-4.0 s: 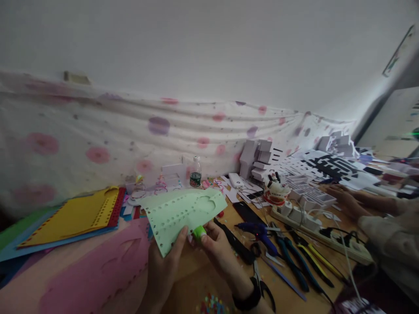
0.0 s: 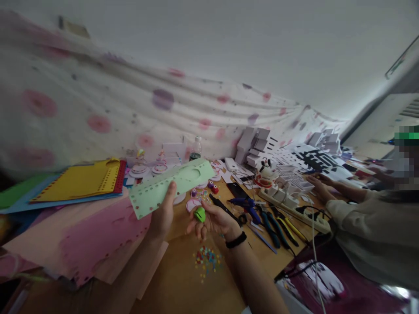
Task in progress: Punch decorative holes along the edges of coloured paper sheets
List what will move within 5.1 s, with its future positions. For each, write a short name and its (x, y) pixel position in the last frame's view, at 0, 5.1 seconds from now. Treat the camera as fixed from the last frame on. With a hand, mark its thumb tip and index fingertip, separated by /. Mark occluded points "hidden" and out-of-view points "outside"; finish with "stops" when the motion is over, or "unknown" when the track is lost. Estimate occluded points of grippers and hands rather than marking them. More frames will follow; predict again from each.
small green craft punch: (200, 215) (192, 208)
right hand: (199, 198)/(191, 219) (195, 206)/(195, 216)

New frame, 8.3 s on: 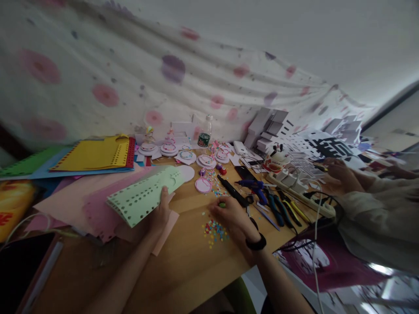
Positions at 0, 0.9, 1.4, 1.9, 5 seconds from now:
right hand: (211, 207)/(214, 212) (214, 206)/(219, 208) (214, 211)/(215, 209) (213, 209)/(205, 209) unknown

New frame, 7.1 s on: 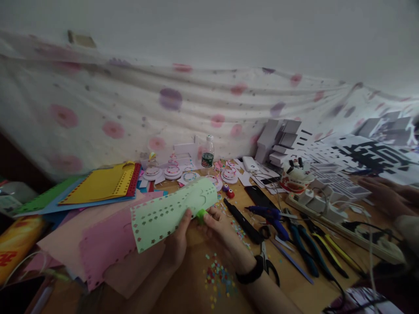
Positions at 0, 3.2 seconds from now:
small green craft punch: (202, 215) (192, 234)
right hand: (203, 217)/(200, 212) (191, 235)/(197, 231)

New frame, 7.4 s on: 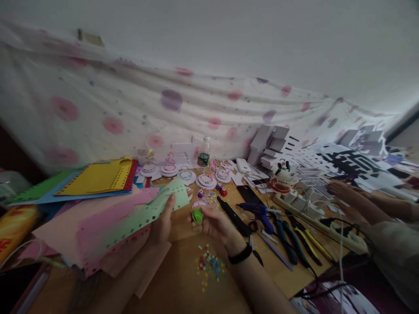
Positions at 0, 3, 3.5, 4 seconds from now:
light green perforated paper sheet: (149, 213) (163, 216) (159, 218) (158, 226)
small green craft punch: (197, 215) (197, 213) (197, 215) (192, 223)
left hand: (177, 189)/(186, 192) (190, 203)/(193, 198) (192, 209)/(193, 209) (205, 221)/(205, 216)
right hand: (202, 208)/(192, 213) (198, 215)/(196, 212) (199, 215)/(196, 214) (189, 225)/(192, 222)

